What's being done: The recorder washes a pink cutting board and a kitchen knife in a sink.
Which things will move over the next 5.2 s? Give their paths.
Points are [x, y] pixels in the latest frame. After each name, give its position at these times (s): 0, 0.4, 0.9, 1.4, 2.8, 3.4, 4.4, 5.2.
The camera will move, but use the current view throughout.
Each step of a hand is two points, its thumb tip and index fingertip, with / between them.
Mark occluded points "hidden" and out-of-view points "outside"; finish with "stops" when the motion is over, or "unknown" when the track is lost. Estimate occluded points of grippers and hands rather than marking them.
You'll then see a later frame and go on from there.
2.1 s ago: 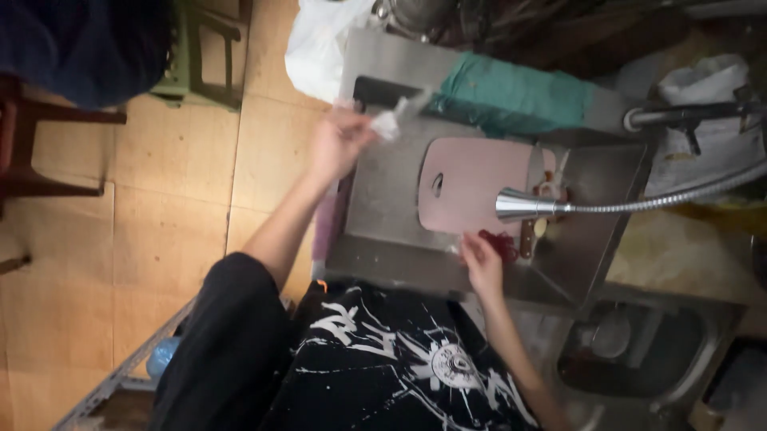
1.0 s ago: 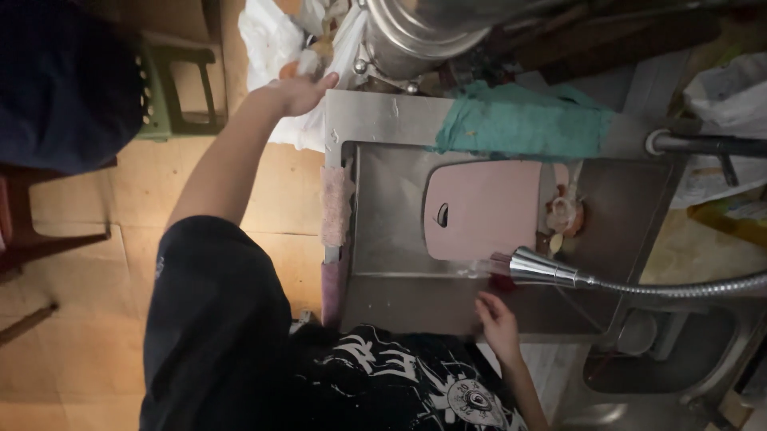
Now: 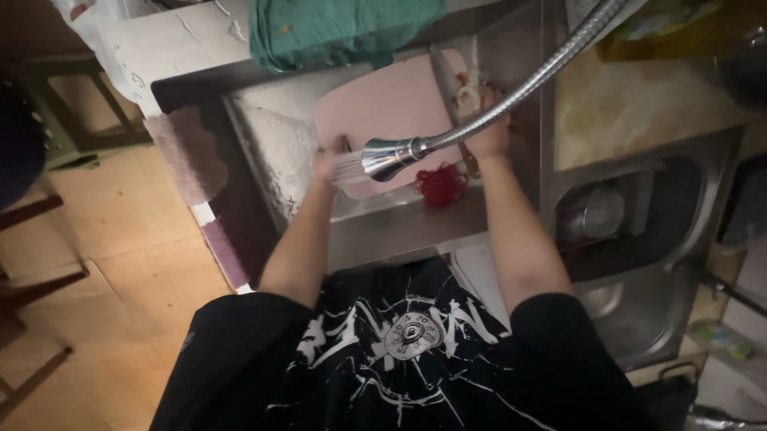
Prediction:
pink cutting board: [391, 120] [356, 140] [356, 140] [364, 144] stops
red mesh scrubber: [441, 186] [441, 186] [441, 186] [441, 186] [441, 186] [441, 186] [429, 179] [486, 181]
clump of food scraps and peels: [476, 98] [444, 111] [434, 103] [452, 93] [132, 158] hidden hidden hidden
left hand: [341, 136]/[337, 142] [296, 166]/[292, 166] [391, 200]/[386, 188] [350, 217]/[346, 206] [145, 134]/[148, 126] [128, 6]/[134, 30] [281, 188]/[287, 179] [473, 150]/[484, 164]
right hand: [463, 106]/[479, 87] [443, 118]/[454, 106] [469, 107]/[485, 93] [462, 93]/[460, 87] [411, 201]/[421, 176] [423, 215]/[443, 194] [420, 185]/[420, 172] [580, 154]/[582, 139]

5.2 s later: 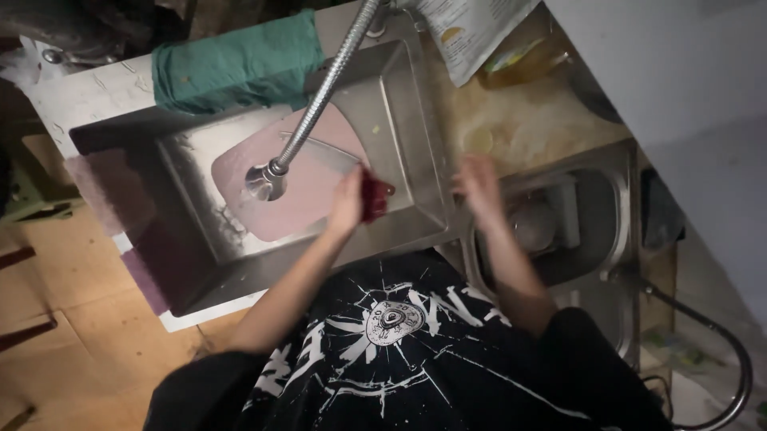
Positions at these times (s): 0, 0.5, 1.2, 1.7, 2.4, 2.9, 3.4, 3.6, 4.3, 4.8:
kitchen knife with wooden handle: [340, 154] [340, 154] [340, 154] [340, 154] [340, 154] [340, 154] [344, 155] [338, 173] [317, 216] [312, 197]
red mesh scrubber: [374, 195] [381, 179] [377, 183] [376, 191] [333, 192] [376, 179] [390, 185] [361, 186] [331, 152] [322, 206]
small clear cup of dish soap: [478, 142] [477, 145] [399, 185] [401, 186] [513, 151] hidden hidden hidden hidden hidden
left hand: [360, 168]/[374, 181] [363, 154]/[387, 155] [376, 169]/[379, 153] [364, 167]/[379, 161] [323, 165]/[332, 163] [349, 168]/[359, 175] [354, 171]/[345, 176] [344, 199]/[334, 202] [301, 248]/[299, 246] [312, 237]/[307, 218]
right hand: [468, 167]/[471, 154] [463, 155]/[503, 121] [393, 208]/[391, 161] [398, 210]/[391, 164] [479, 152]/[508, 131] [384, 150]/[373, 154] [384, 156]/[383, 166] [362, 176]/[355, 182] [330, 142]/[334, 141] [333, 190]/[322, 184]

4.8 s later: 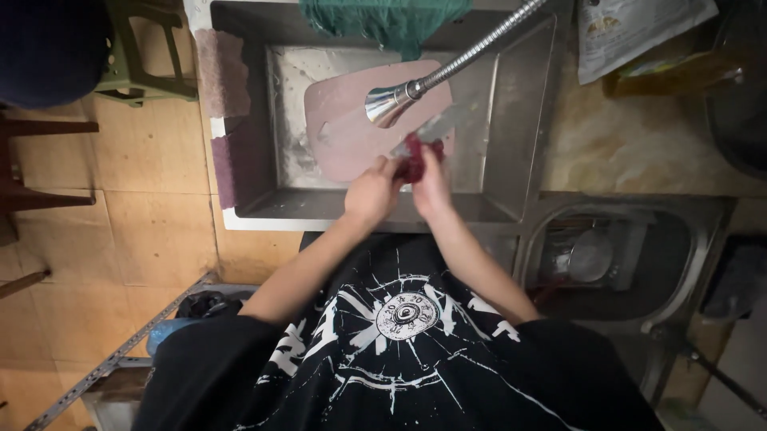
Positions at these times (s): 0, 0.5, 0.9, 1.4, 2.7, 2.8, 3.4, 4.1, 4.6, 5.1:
kitchen knife with wooden handle: [413, 144] [416, 134] [415, 130] [411, 133] [364, 134] [353, 123] [304, 81] [399, 156] [350, 123] [366, 143]
red mesh scrubber: [416, 157] [410, 144] [417, 133] [432, 132] [428, 157] stops
left hand: [402, 181]/[402, 162] [386, 187]/[395, 156] [381, 186]/[393, 152] [382, 171]/[390, 147] [344, 110]/[350, 114] [342, 109]/[343, 118] [284, 72]/[295, 74] [361, 97]/[376, 103] [322, 93]/[339, 101] [351, 111]/[353, 108]
right hand: [430, 146]/[420, 137] [407, 132]/[413, 127] [410, 123]/[415, 122] [434, 115]/[435, 121] [372, 192]/[380, 182] [368, 180]/[375, 168] [327, 116]/[336, 111] [413, 193]/[424, 186] [351, 139]/[350, 149] [373, 161]/[376, 172]

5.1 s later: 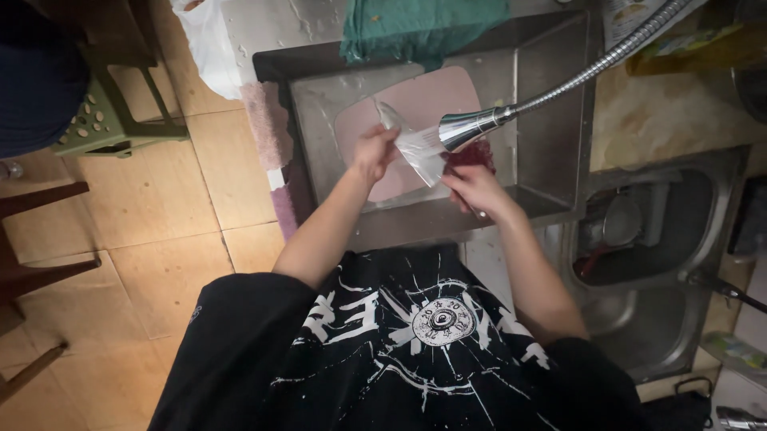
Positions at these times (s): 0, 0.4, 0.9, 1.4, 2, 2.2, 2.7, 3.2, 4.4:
kitchen knife with wooden handle: [424, 160] [455, 175] [375, 115] [390, 143] [396, 148] [398, 146] [382, 128] [377, 122] [379, 164]
left hand: [398, 131]/[397, 127] [397, 110]/[402, 110] [363, 110]/[371, 111] [382, 134]/[392, 132] [387, 142]/[395, 136] [392, 139]/[403, 136] [382, 130]/[386, 126] [372, 125]/[377, 121] [370, 155]/[377, 152]
right hand: [444, 179]/[446, 189] [475, 199]/[471, 199] [399, 154]/[395, 128] [465, 149]/[460, 147] [578, 42]/outside [571, 50]/[608, 8] [409, 166]/[409, 163] [403, 167]/[408, 150] [451, 122]/[460, 114]

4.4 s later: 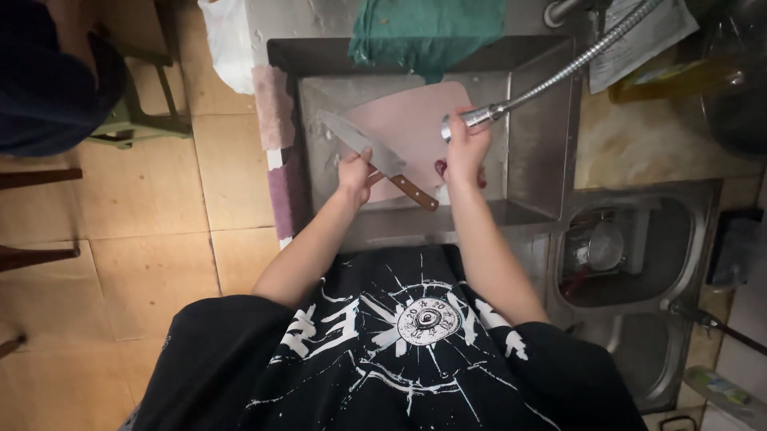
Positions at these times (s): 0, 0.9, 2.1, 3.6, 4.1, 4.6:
pink cutting board: [405, 141] [405, 141] [405, 141] [387, 133] [398, 124] [409, 123]
kitchen knife with wooden handle: [376, 158] [374, 160] [435, 163] hidden hidden hidden
red mesh scrubber: [455, 171] [455, 171] [455, 171] [455, 171] [458, 158] [480, 157]
chrome flexible faucet sprayer: [469, 121] [440, 75] stops
left hand: [369, 148]/[376, 147] [368, 152]/[374, 149] [412, 121]/[418, 130] [340, 152]/[324, 150] [344, 147]/[334, 144] [356, 135]/[348, 137]
right hand: [448, 115]/[456, 109] [453, 140]/[460, 119] [448, 186]/[446, 183] [559, 191]/[561, 176] [446, 168]/[467, 150] [486, 155]/[483, 149]

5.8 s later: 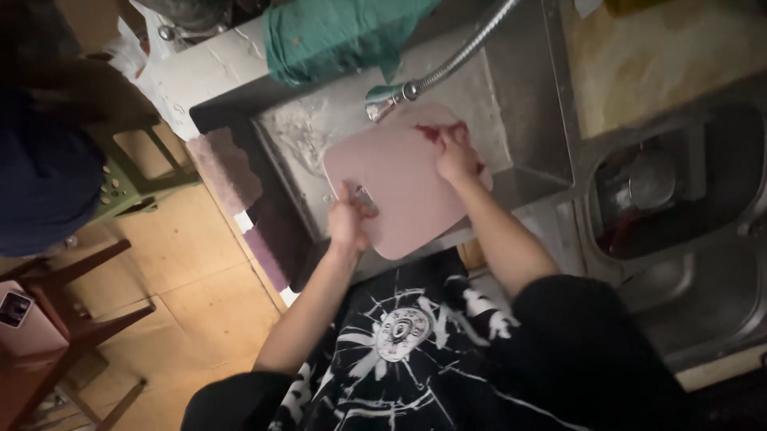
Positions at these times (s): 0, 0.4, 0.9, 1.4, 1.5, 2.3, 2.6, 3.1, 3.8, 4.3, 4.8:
pink cutting board: [405, 180] [408, 184] [397, 177] [408, 175] [405, 179] [389, 185] [383, 190] [385, 199] [389, 242] [383, 237] [399, 253]
red mesh scrubber: [446, 136] [444, 123] [445, 120] [434, 140] [436, 141] [385, 162] [424, 133] [472, 173] [399, 191] [425, 204] [468, 206]
left hand: [341, 184]/[360, 191] [353, 178]/[374, 188] [337, 187]/[368, 189] [339, 182]/[366, 178] [336, 182]/[365, 178] [315, 179]/[346, 184] [315, 186]/[345, 187] [328, 214]/[344, 241] [390, 306]/[394, 261] [389, 303]/[390, 259] [395, 290]/[393, 262]
right hand: [434, 147]/[432, 135] [430, 128]/[433, 113] [433, 134]/[434, 115] [416, 151]/[419, 131] [410, 145]/[416, 125] [382, 189]/[383, 165] [404, 157]/[412, 142] [477, 165]/[464, 158] [393, 196]/[383, 199] [410, 208]/[400, 206] [463, 192]/[458, 193]

